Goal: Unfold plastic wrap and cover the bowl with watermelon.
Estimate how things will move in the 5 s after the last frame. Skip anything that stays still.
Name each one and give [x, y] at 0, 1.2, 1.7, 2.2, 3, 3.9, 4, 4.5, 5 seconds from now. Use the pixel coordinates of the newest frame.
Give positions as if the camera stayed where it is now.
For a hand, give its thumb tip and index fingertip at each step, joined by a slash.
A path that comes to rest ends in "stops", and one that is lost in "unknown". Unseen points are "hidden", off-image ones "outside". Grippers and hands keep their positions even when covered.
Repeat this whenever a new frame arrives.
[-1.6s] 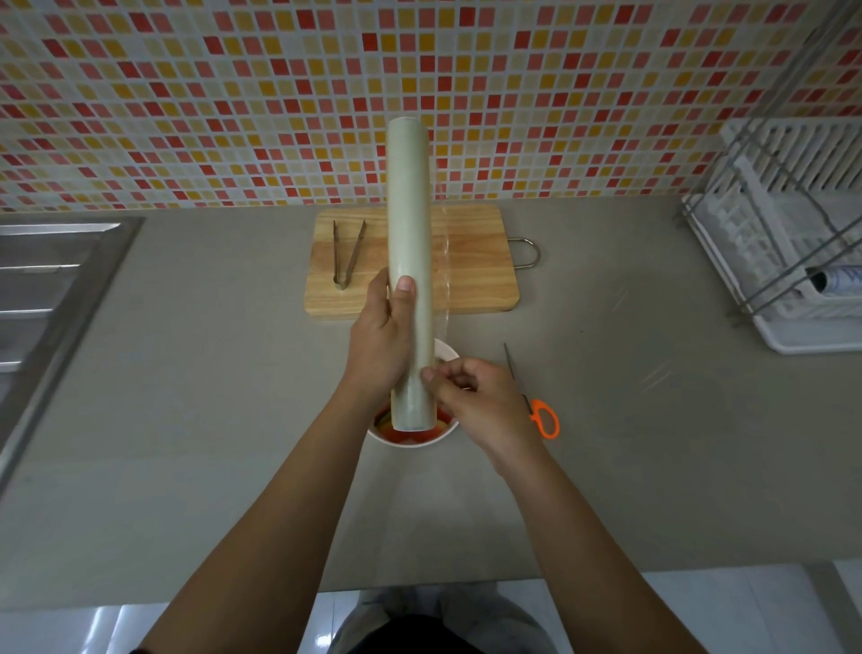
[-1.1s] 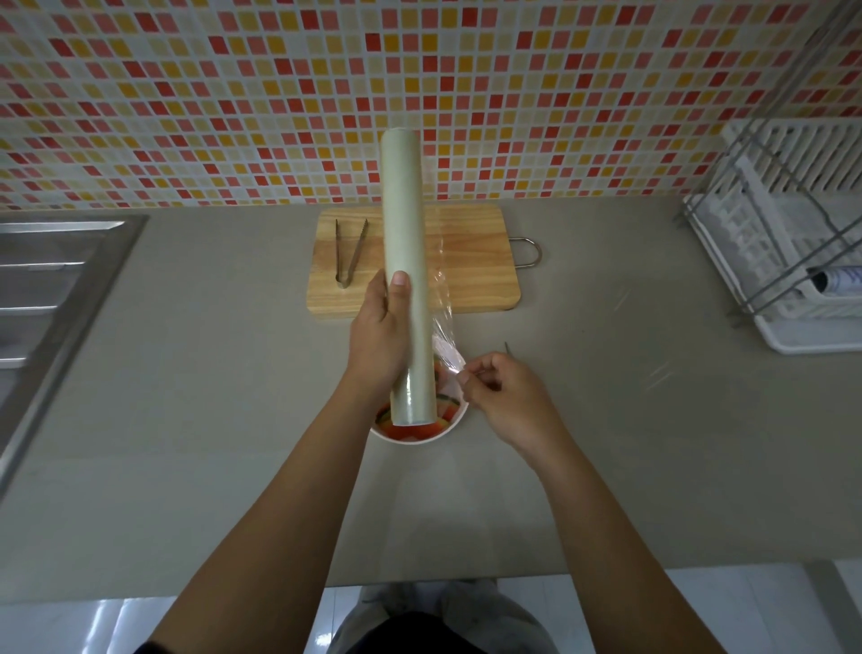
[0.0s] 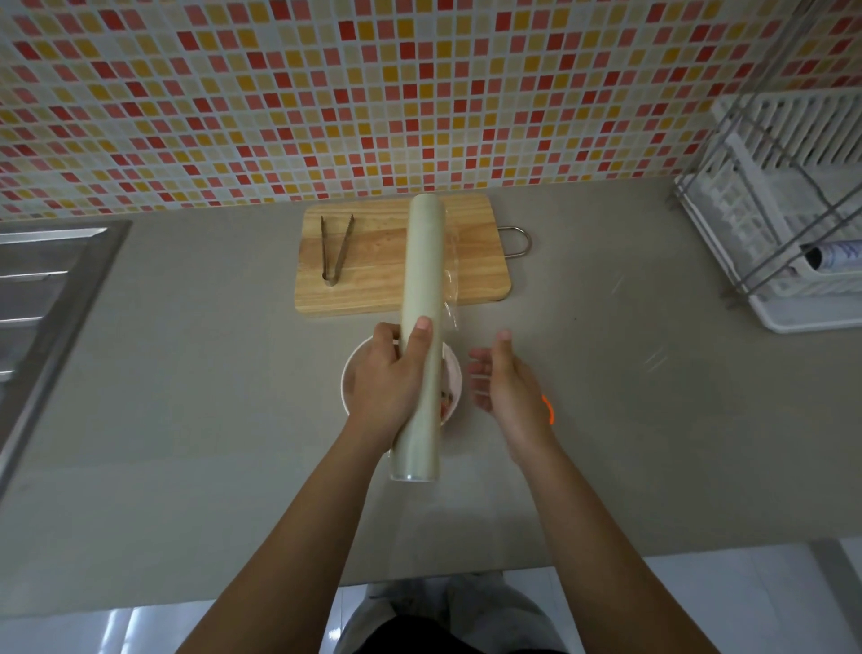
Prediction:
roll of plastic wrap: [422, 334] [417, 375] [421, 382] [417, 386] [414, 389] [385, 392] [382, 393] [376, 390] [366, 392]
clear sheet of plastic wrap: [454, 324] [455, 355] [453, 364] [454, 364] [449, 384] [433, 383] [432, 384] [428, 387] [420, 389]
left hand: [424, 315]/[417, 339] [430, 340]/[419, 357] [433, 358]/[412, 362] [424, 358]/[411, 364] [420, 366]/[402, 373] [387, 363]/[368, 331] [385, 364]/[375, 326] [396, 373]/[354, 335] [373, 368]/[349, 345]
right hand: [504, 329]/[467, 356] [482, 327]/[469, 350] [473, 272]/[444, 305] [465, 299]/[465, 301] [468, 357]/[455, 381] [472, 357]/[462, 379] stops

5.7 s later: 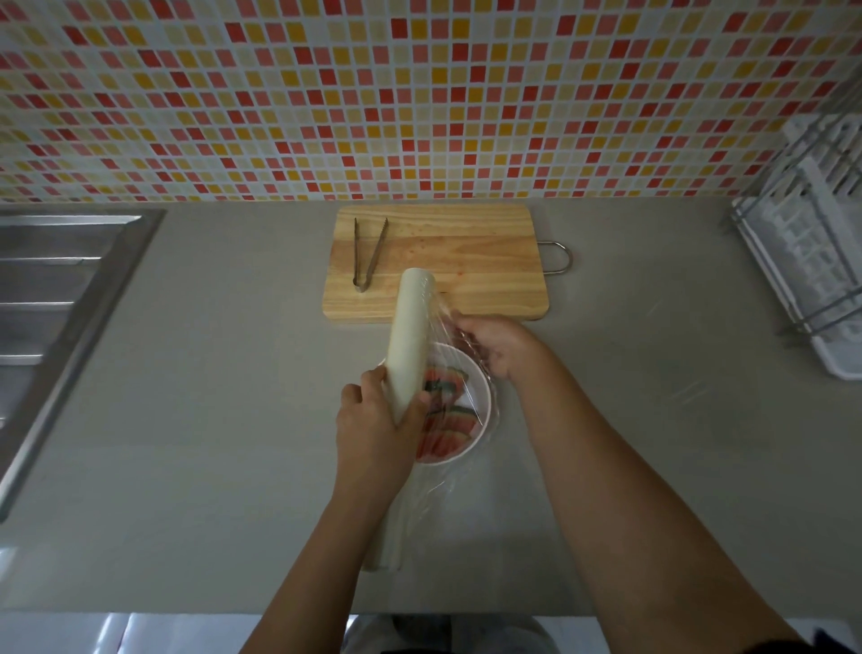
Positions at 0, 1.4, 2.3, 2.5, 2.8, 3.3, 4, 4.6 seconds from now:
roll of plastic wrap: [401, 413] [376, 412] [374, 415] [376, 417] [373, 417] [366, 420] [339, 425] [343, 424]
clear sheet of plastic wrap: [451, 402] [443, 409] [433, 413] [435, 412] [433, 412] [426, 410] [420, 413] [417, 413]
left hand: [423, 392]/[383, 363] [386, 386]/[363, 370] [382, 389]/[363, 372] [380, 391]/[361, 372] [379, 392]/[359, 378] [364, 389]/[347, 368] [350, 397]/[329, 389] [339, 402]/[326, 377]
right hand: [449, 311]/[444, 331] [480, 309]/[483, 314] [495, 386]/[478, 356] [501, 387]/[467, 365] [477, 388]/[493, 351] [426, 488]/[441, 338] [415, 463]/[444, 337] [438, 484]/[438, 355]

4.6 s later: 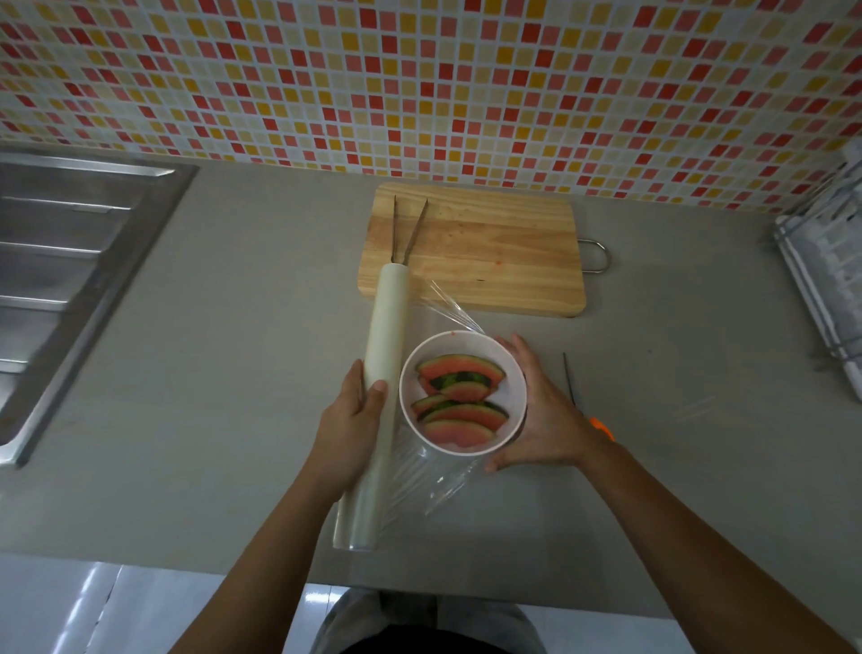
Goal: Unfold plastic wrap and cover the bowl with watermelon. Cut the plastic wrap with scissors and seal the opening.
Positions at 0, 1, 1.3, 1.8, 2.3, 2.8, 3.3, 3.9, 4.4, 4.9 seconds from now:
roll of plastic wrap: [377, 402] [390, 401] [387, 401] [368, 398] [380, 368] [378, 365] stops
white bowl of watermelon slices: [463, 392] [463, 392] [472, 394] [468, 391] [484, 361] stops
orange-handled scissors: [575, 403] [575, 403] [575, 403] [575, 403] [575, 403] [575, 403] [593, 453] [611, 502] [522, 583] outside
clear sheet of plastic wrap: [454, 398] [466, 398] [463, 397] [455, 395] [466, 367] stops
left hand: [378, 379]/[362, 353] [390, 378]/[379, 353] [406, 381]/[369, 363] [363, 376]/[372, 391] [390, 362]/[377, 381] [379, 388]/[376, 401] [371, 389]/[376, 413] stops
right hand: [473, 470]/[482, 342] [555, 377]/[566, 333] [529, 355]/[504, 363] [531, 356]/[510, 378] [545, 328]/[525, 349] [544, 328]/[524, 348] [545, 328]/[525, 341] [581, 430]/[603, 425] [543, 449]/[540, 439] [389, 519]/[397, 508]

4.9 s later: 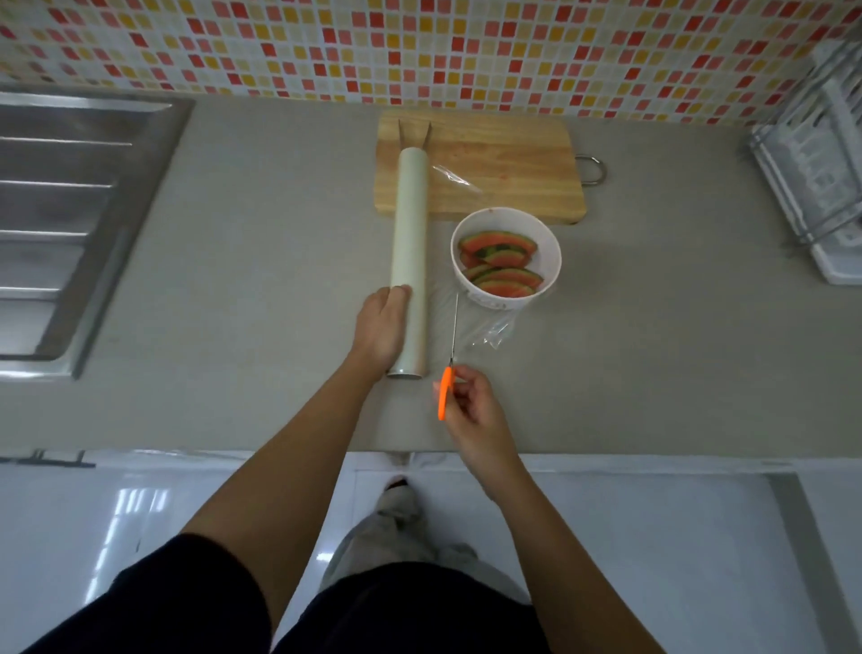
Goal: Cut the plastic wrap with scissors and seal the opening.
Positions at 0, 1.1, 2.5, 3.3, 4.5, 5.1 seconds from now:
orange-handled scissors: [450, 365] [415, 474] [408, 406] [409, 357] [412, 289] [405, 269]
right hand: [434, 388]/[441, 375] [406, 444]/[409, 443] [410, 399]/[415, 410] [415, 377]/[415, 385] [415, 325]/[417, 337] [412, 310]/[413, 326]

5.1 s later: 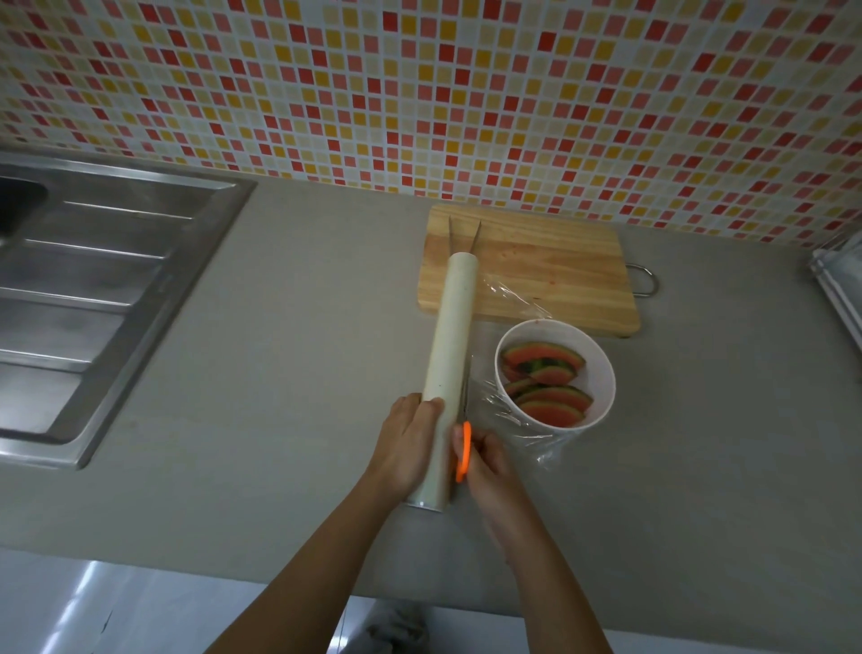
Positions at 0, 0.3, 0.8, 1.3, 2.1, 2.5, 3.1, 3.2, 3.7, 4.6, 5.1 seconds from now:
roll of plastic wrap: [446, 378] [442, 377] [441, 377] [432, 381] [426, 385] [411, 386] [392, 390] [392, 389] [376, 392] [324, 369] [318, 365]
orange-handled scissors: [466, 422] [467, 444] [462, 402] [460, 400] [455, 366] [449, 352] [449, 332] [448, 329] [446, 317] [389, 382] [386, 383]
left hand: [431, 397]/[442, 411] [428, 392]/[437, 412] [423, 394]/[430, 416] [414, 396]/[421, 418] [407, 400]/[411, 420] [389, 402]/[399, 417] [367, 402]/[379, 415] [366, 401]/[376, 417] [349, 404]/[357, 425] [316, 387]/[300, 375] [326, 374]/[277, 337]
right hand: [452, 427]/[452, 445] [453, 448]/[451, 465] [447, 403]/[445, 423] [438, 400]/[431, 432] [436, 362]/[433, 380] [432, 346]/[428, 365] [431, 325]/[425, 344] [430, 320]/[422, 344] [428, 308]/[419, 333] [380, 383]/[400, 385] [383, 374]/[398, 364]

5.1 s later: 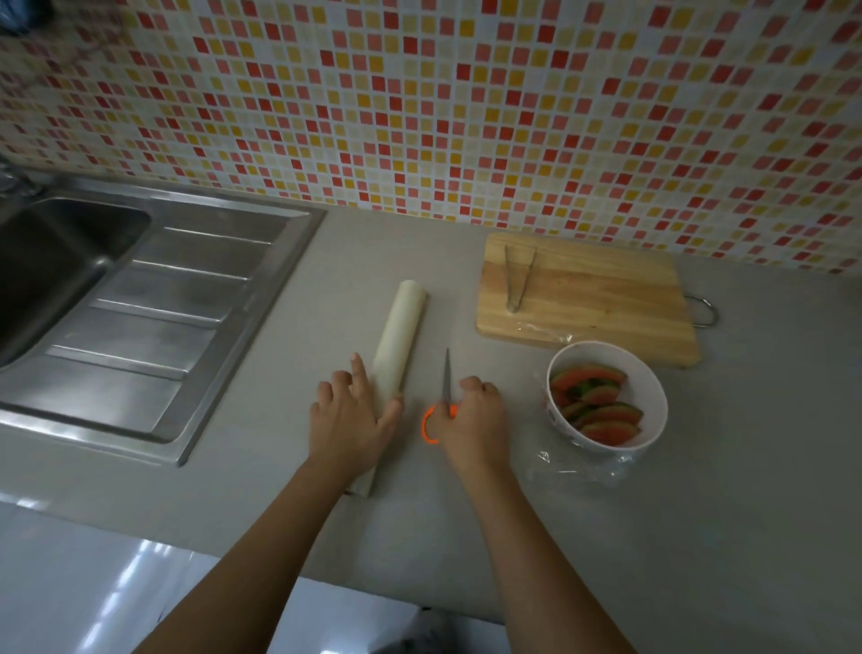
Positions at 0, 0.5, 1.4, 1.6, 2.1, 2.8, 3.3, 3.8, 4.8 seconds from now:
white bowl of watermelon slices: [606, 396] [601, 397] [588, 420] [588, 421] [585, 420] [585, 418] [585, 415] [576, 418] [577, 419]
clear sheet of plastic wrap: [598, 403] [591, 404] [577, 425] [577, 426] [576, 424] stops
left hand: [397, 392]/[352, 355] [515, 367]/[515, 388] [528, 368]/[539, 401] [525, 364]/[533, 387] [539, 351]/[543, 382] [536, 354]/[549, 371] [535, 345]/[539, 364] [531, 363]/[547, 369] [529, 384]/[549, 366]
right hand: [449, 395]/[462, 385] [659, 359]/[665, 363] [593, 344]/[584, 369] [607, 344]/[617, 361] [599, 347]/[621, 371] [615, 350]/[616, 360] [629, 337]/[616, 347] [613, 355]/[603, 360] [635, 377]/[619, 348]

